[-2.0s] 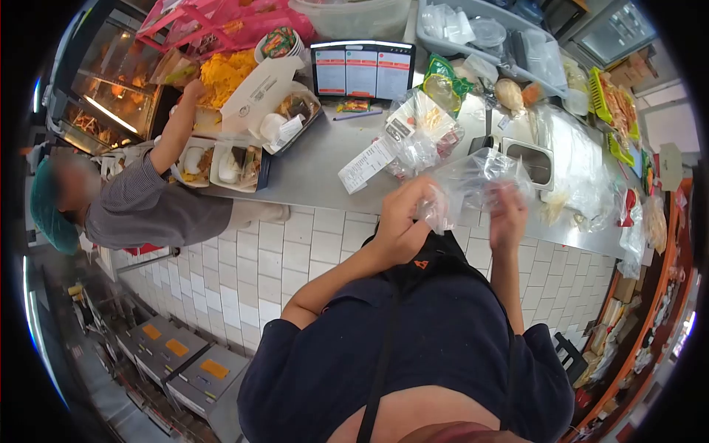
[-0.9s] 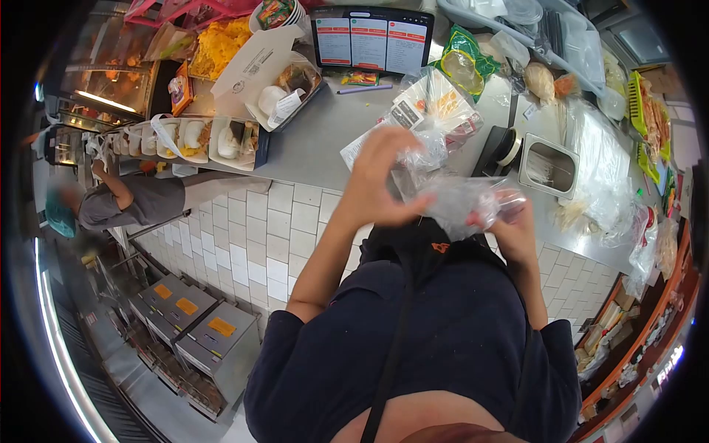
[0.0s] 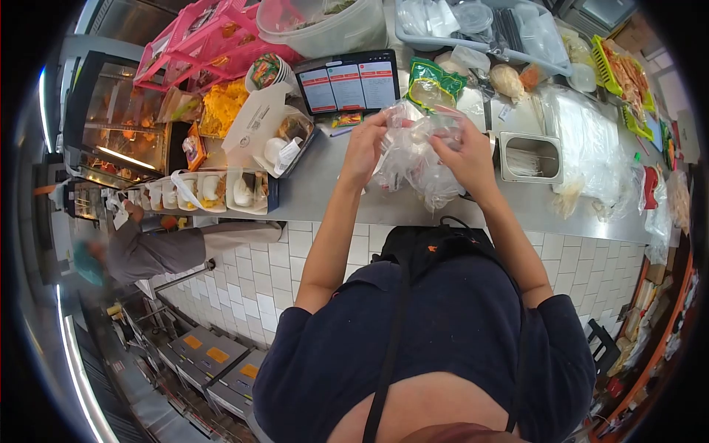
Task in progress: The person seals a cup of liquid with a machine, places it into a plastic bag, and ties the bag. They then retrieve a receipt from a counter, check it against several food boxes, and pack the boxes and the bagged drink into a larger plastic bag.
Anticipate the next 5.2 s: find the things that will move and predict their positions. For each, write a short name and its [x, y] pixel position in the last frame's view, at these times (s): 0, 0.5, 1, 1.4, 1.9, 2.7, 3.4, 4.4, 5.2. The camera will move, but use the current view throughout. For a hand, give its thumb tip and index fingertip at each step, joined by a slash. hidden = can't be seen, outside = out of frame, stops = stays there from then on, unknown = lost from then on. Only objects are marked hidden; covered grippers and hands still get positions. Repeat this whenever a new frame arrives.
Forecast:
clear plastic bag with food box and order label: [417, 155] [415, 154] [420, 163] [412, 169] [407, 160] [421, 171] [428, 156] [403, 163] [389, 153]
left hand: [392, 124]/[406, 109] [376, 138]/[380, 123] [394, 121]/[400, 108] [385, 114]/[388, 102] [377, 103]/[375, 94] [439, 135]/[433, 116] [464, 126]/[473, 128] [417, 93]/[413, 92] [466, 195]/[471, 175]
right hand: [433, 137]/[439, 107] [435, 120]/[431, 104] [460, 177]/[467, 86] [397, 148]/[398, 85] [424, 152]/[427, 124] [458, 114]/[445, 138] [481, 143]/[468, 126] [440, 197]/[438, 178] [436, 164]/[430, 149]

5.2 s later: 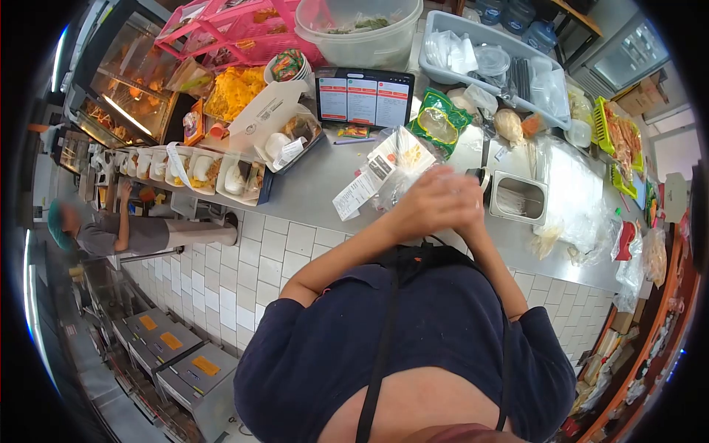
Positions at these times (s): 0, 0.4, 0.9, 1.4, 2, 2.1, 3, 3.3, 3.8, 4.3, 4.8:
clear plastic bag with food box and order label: [401, 168] [400, 167] [416, 175] [411, 182] [393, 167] [384, 167] [617, 275] [620, 273] [611, 240] [619, 288] [602, 386]
left hand: [465, 217]/[474, 200] [454, 200]/[455, 189] [461, 168]/[469, 169] [427, 148]/[431, 143] [355, 156]/[341, 139] [347, 160]/[346, 150] [605, 313]/[610, 268] [615, 306]/[620, 264] [572, 298]/[579, 271] [529, 291]/[535, 280] [591, 330]/[591, 324]
right hand: [440, 187]/[437, 173] [455, 191]/[442, 196] [472, 180]/[473, 168] [459, 181]/[462, 177] [408, 183]/[409, 162] [409, 180]/[407, 168] [661, 310]/[663, 297] [663, 300]/[665, 288] [649, 254]/[650, 244] [647, 323]/[648, 320] [613, 401]/[611, 400]

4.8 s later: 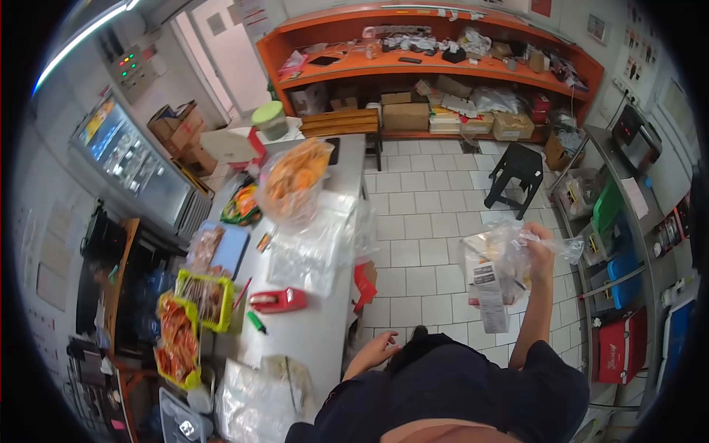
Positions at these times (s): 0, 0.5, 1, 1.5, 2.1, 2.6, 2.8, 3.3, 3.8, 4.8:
clear plastic bag with food box and order label: [496, 264] [494, 153] [475, 87] [440, 47] [428, 43] stops
long printed receipt: hidden hidden [454, 51] [454, 51] [454, 51] [454, 51] [454, 51] [448, 46] [440, 39] [453, 45]
left hand: [400, 345]/[396, 332] [410, 190]/[409, 191] [423, 101]/[423, 99] [391, 95]/[384, 99] [419, 50]/[421, 51] [436, 48]/[435, 51] [431, 45]/[430, 47] [434, 32]/[433, 34] [446, 38]/[448, 37] [453, 49]/[455, 47]
right hand: [527, 237]/[526, 236] [524, 140]/[524, 138] [487, 74]/[489, 75] [447, 41]/[448, 41] [436, 42]/[438, 40] [462, 54]/[463, 54] [456, 51]/[459, 50] [448, 46]/[448, 45] [442, 40]/[440, 36] [453, 41]/[457, 40]

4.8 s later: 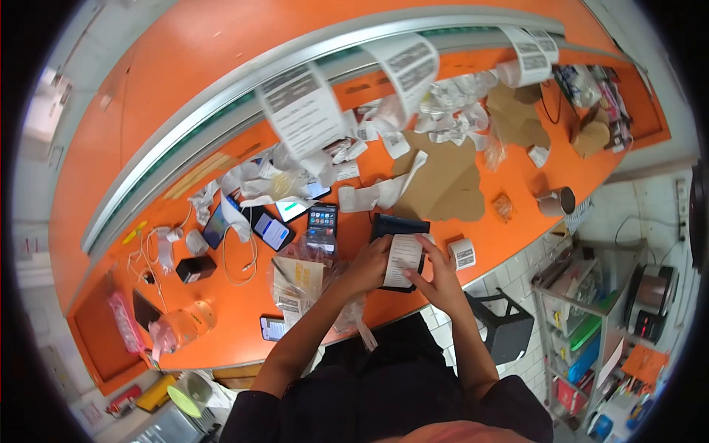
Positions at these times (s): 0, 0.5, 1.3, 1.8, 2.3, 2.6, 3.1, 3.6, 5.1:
long printed receipt: [403, 260] [405, 259] [342, 266] [322, 277] [323, 306] [322, 311] [364, 297] [418, 324] outside
left hand: [402, 270]/[408, 247] [406, 270]/[412, 245] [320, 233]/[319, 200] [259, 271]/[266, 207] [267, 322]/[235, 250] [229, 314]/[216, 243] [304, 292]/[237, 271] [381, 274]/[405, 244] outside
right hand: [408, 270]/[421, 234] [415, 260]/[425, 233] [396, 304]/[389, 289] [412, 318]/[400, 307] [408, 329]/[399, 319] [414, 326]/[406, 319] [403, 308]/[395, 304] [434, 351]/[435, 346] outside

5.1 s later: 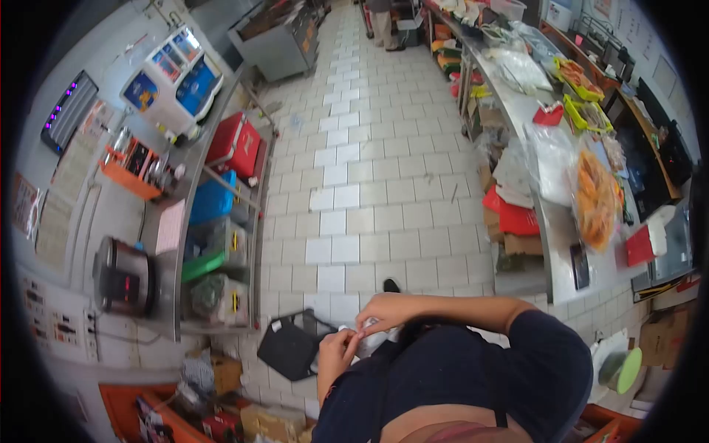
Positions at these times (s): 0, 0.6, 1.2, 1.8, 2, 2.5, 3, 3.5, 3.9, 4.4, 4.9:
long printed receipt: [366, 338] [452, 115] [416, 42] [418, 13] [419, 6] outside outside outside outside outside outside
left hand: [359, 330]/[353, 333] [451, 103]/[449, 106] [415, 39]/[415, 41] [431, 14]/[430, 16] [417, 6]/[415, 8] outside outside outside outside outside outside
right hand: [367, 335]/[365, 329] [452, 110]/[451, 112] [417, 39]/[417, 41] [433, 17]/[434, 18] [420, 6]/[421, 8] outside outside outside outside outside outside

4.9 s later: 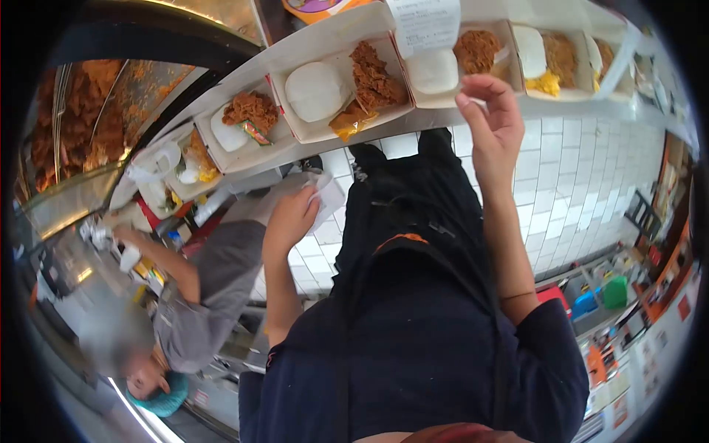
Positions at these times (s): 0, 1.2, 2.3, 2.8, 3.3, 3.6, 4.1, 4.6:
long printed receipt: [323, 199] [486, 147] [498, 144] [496, 149] [667, 183] hidden hidden hidden
long white order slip: [618, 61] [625, 51] [605, 54] [621, 57] [644, 76] stops
left hand: [318, 198]/[314, 196] [483, 142]/[475, 137] [497, 135]/[483, 139] [504, 143]/[490, 138] [654, 177]/[650, 166] unknown
right hand: [459, 96]/[469, 77] [631, 61]/[637, 47] [616, 80]/[615, 67] [628, 68]/[625, 56] [677, 195]/[686, 175] unknown

